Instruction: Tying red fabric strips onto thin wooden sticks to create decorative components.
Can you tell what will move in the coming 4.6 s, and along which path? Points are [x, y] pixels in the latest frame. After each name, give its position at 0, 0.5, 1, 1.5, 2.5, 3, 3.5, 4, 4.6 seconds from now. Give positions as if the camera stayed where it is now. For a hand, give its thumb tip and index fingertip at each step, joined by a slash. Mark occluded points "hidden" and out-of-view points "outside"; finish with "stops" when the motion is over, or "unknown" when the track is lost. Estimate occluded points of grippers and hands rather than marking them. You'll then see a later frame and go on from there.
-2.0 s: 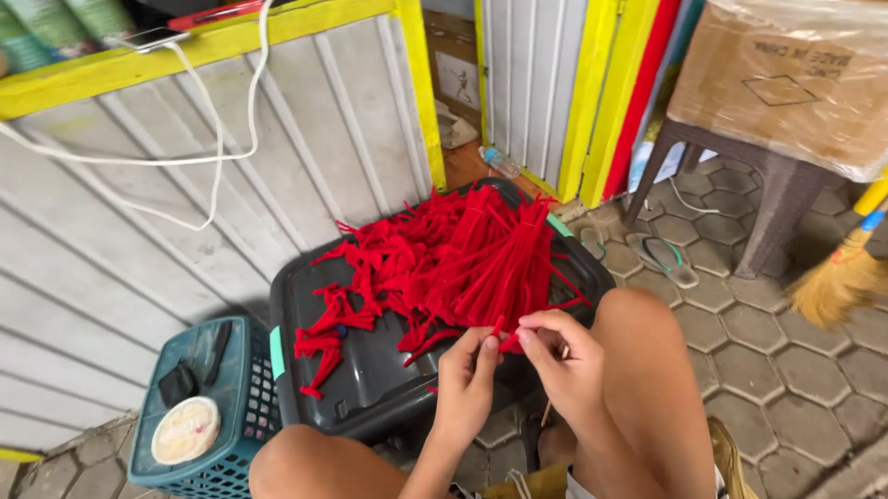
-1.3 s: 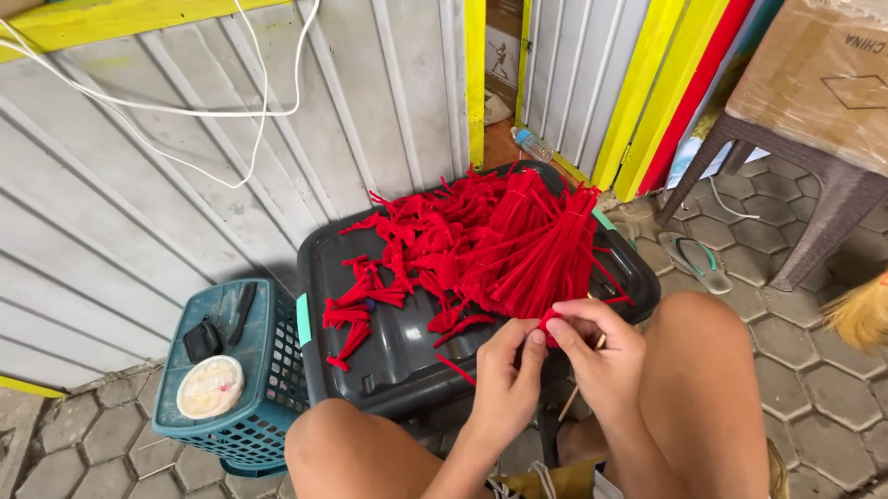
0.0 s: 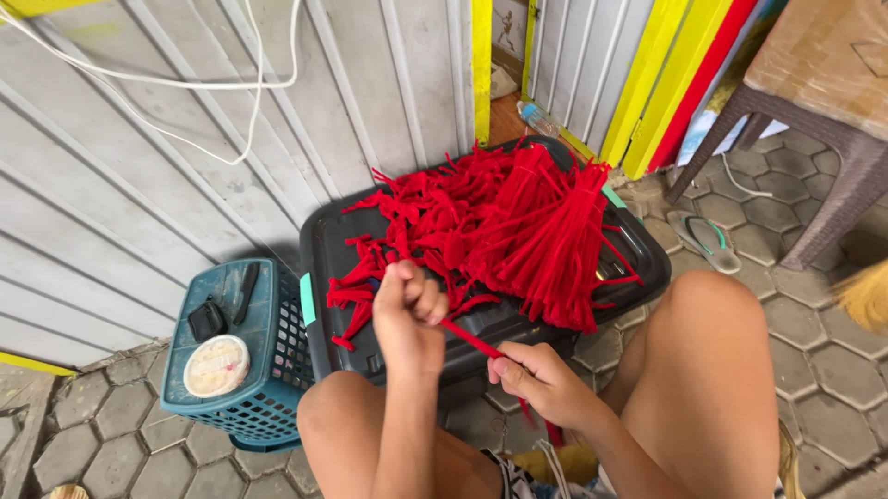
thin wooden stick: hidden hidden hidden [600, 400] [544, 350] [519, 327] [460, 374] [448, 389] [490, 367]
folded red pipe cleaner: [469, 338] [414, 329] [485, 378] [551, 323] [488, 295] [578, 347] [495, 391] [398, 393] [489, 355]
left hand: [397, 266]/[408, 280] [301, 282]/[309, 281] [483, 296]/[495, 321] [544, 308]/[539, 333] [485, 276]/[504, 288] [589, 361]/[594, 376] [517, 411]/[532, 420] [323, 365]/[337, 377] [481, 349]/[505, 364]
right hand: [494, 362]/[499, 388] [497, 359]/[501, 372] [513, 360]/[525, 355] [556, 327]/[558, 317] [547, 416]/[537, 428] [548, 349]/[562, 389] [485, 388]/[465, 372] [438, 404]/[445, 407] [509, 345]/[520, 365]

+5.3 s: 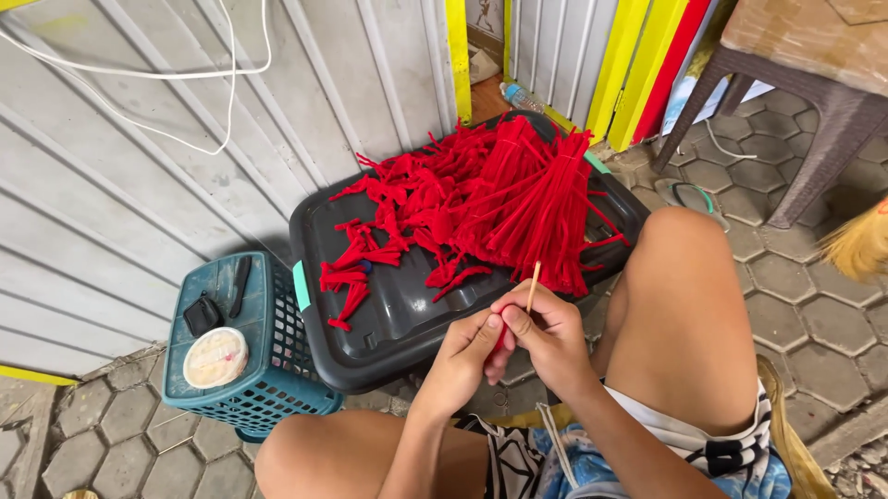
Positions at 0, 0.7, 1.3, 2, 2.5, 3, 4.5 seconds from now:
thin wooden stick: [531, 294] [478, 302] [488, 304] [522, 273] [505, 277] [485, 280] [512, 297]
folded red pipe cleaner: [501, 330] [453, 288] [460, 289] [411, 379] [364, 468] hidden hidden
tied bundle of red pipe cleaners: [549, 208] [549, 208] [549, 208] [549, 208] [549, 208] [549, 208] [564, 233]
left hand: [500, 316]/[508, 350] [460, 288]/[466, 280] [468, 287]/[470, 296] [503, 310]/[504, 295] [363, 477]/[368, 483] [467, 322]/[471, 321] [548, 301]/[556, 272]
right hand: [506, 309]/[494, 311] [493, 315]/[485, 316] [506, 315]/[498, 314] [511, 300]/[505, 306] [366, 460]/[385, 481] [475, 306]/[491, 332] [512, 317]/[539, 330]

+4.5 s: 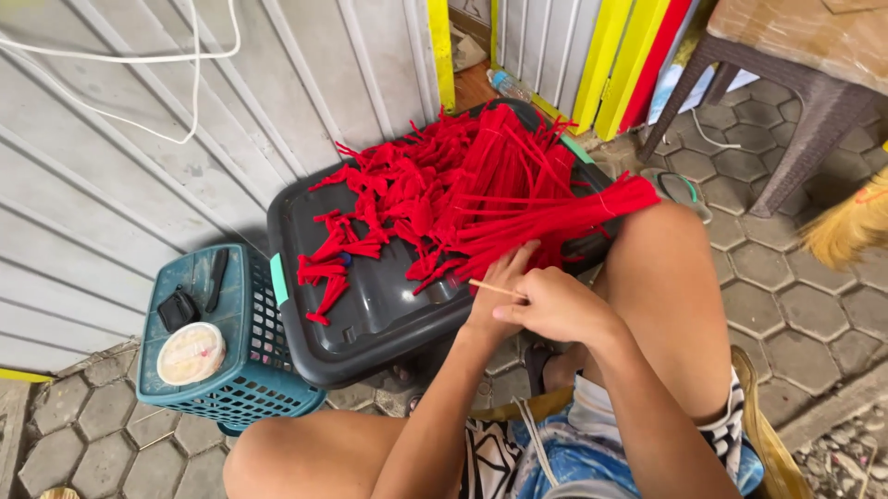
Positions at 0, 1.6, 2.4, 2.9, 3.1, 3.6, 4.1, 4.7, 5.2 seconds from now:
thin wooden stick: [499, 290] hidden [448, 251] [540, 227] [510, 268] [521, 237] [523, 266] [525, 303] [578, 285]
folded red pipe cleaner: hidden [310, 283] [407, 255] [457, 240] [433, 248] [453, 253] [423, 242] [473, 287] [413, 264]
long red pipe cleaner: hidden hidden hidden [529, 288] [472, 214] [499, 217] [386, 288] [407, 278] [384, 255]
tied bundle of red pipe cleaners: [552, 225] [335, 118] [418, 286] [427, 295] stops
left hand: [536, 293]/[544, 263] [308, 295]/[313, 292] [459, 298]/[454, 291] [457, 253]/[460, 244] [431, 253]/[437, 235] [455, 269]/[453, 249] [420, 259]/[430, 245] [454, 270]/[505, 311] [418, 261]/[443, 269]
right hand: [500, 310]/[526, 322] [391, 85]/[422, 75] [444, 266]/[440, 260] [515, 246]/[499, 239] [478, 282]/[472, 276] [507, 261]/[503, 265] [459, 306]/[459, 302] [488, 275]/[476, 266] [512, 289]/[503, 279]

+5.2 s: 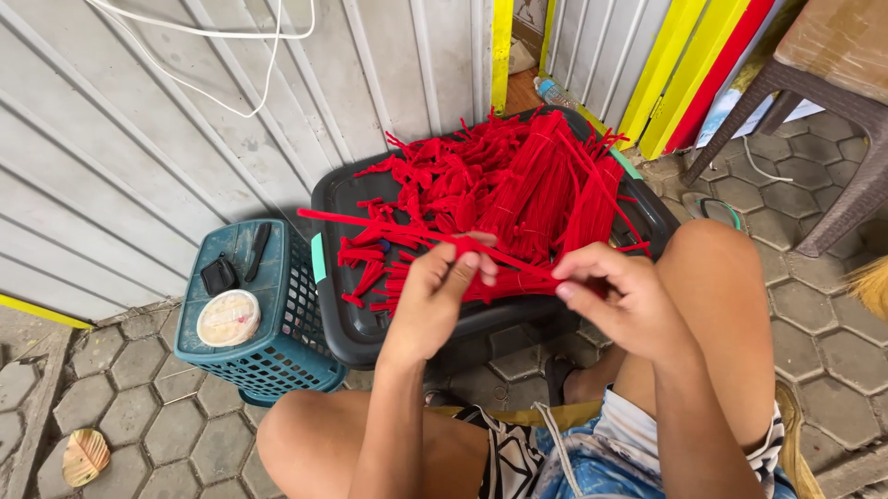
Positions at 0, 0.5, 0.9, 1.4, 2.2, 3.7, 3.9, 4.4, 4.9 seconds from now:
thin wooden stick: [633, 291] [693, 280] [717, 273] [708, 280] hidden hidden [579, 251] [543, 287] [538, 294]
folded red pipe cleaner: [470, 249] hidden hidden hidden hidden hidden hidden [513, 279] [516, 279]
long red pipe cleaner: [441, 238] [483, 258] [592, 313] [604, 304] [594, 239] [590, 258] [589, 262] [597, 251] [596, 244]
left hand: [476, 247]/[499, 259] [453, 242]/[454, 270] [553, 298]/[533, 313] [582, 310]/[544, 323] [528, 270]/[537, 275] [521, 276]/[522, 284] [521, 269]/[522, 273] [507, 272]/[508, 264] [517, 280]/[526, 271]
right hand: [562, 287]/[555, 276] [612, 249]/[605, 247] [616, 251]/[619, 245] [634, 239]/[632, 241] [639, 229]/[639, 246] [540, 275]/[537, 287] [533, 268]/[529, 270] [520, 270]/[523, 269] [526, 275]/[524, 275]

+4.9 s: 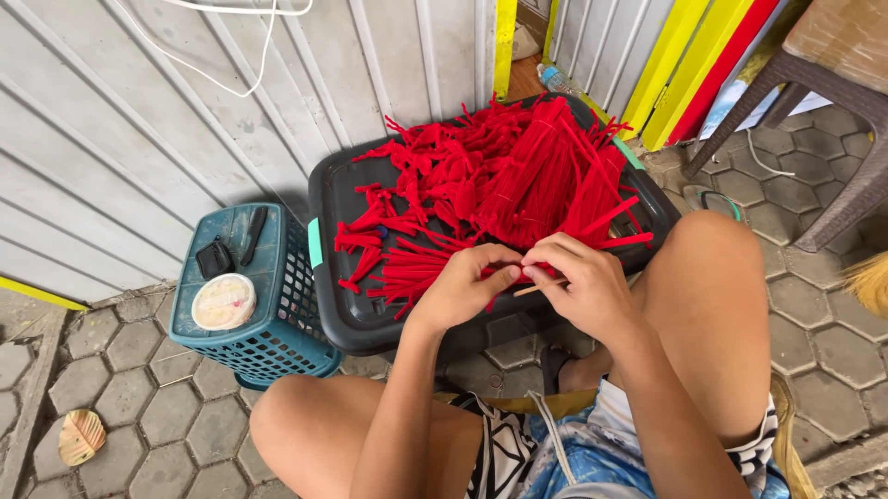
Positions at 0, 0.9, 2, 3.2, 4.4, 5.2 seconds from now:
thin wooden stick: [541, 286] [547, 268] hidden [607, 244] [577, 225] [558, 251]
folded red pipe cleaner: [519, 270] hidden [523, 256] [553, 256] hidden hidden
long red pipe cleaner: [601, 236] hidden [518, 212] [547, 322] [557, 277] [553, 287]
left hand: [520, 272]/[529, 263] [513, 250]/[513, 247] [510, 234]/[499, 216] [548, 258]/[549, 243] [522, 246]/[533, 244] [516, 264]/[522, 264]
right hand: [530, 266]/[527, 267] [546, 253]/[532, 239] [518, 259]/[522, 271] [570, 227]/[556, 254] [553, 266]/[552, 281] [574, 313]/[571, 319]

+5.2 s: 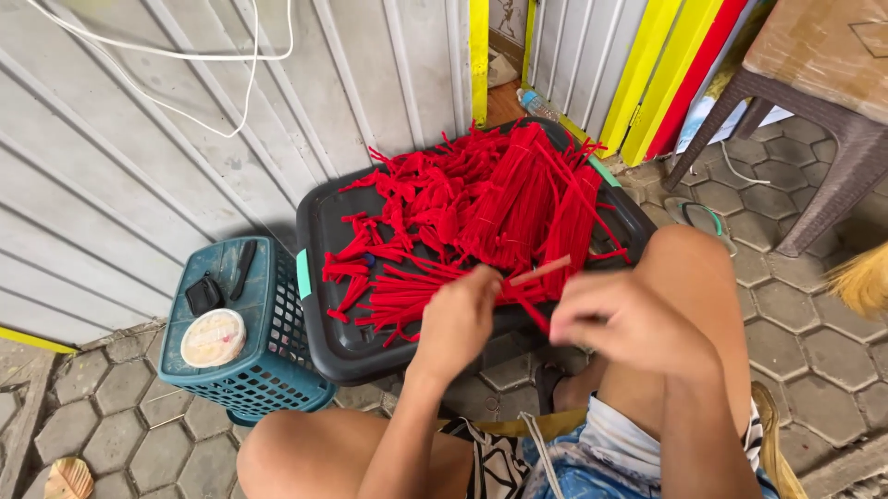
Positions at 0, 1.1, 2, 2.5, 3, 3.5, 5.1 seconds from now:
thin wooden stick: [534, 273] [531, 252] [531, 304] [541, 274] [550, 244] hidden [400, 230]
folded red pipe cleaner: hidden hidden [532, 293] [551, 306] [531, 274] [518, 306] [411, 239]
long red pipe cleaner: [531, 309] [521, 290] [541, 292] [554, 306] [529, 278] [518, 307] [413, 242]
left hand: [495, 288]/[501, 288] [491, 274]/[503, 274] [520, 299]/[538, 310] [545, 315]/[554, 312] [518, 280]/[532, 287] [510, 314]/[510, 314] [428, 243]/[434, 232]
right hand: [552, 333]/[550, 340] [534, 296]/[530, 293] [558, 278]/[557, 286] [549, 294]/[544, 298] [539, 266]/[538, 270] [532, 306]/[542, 305] unknown

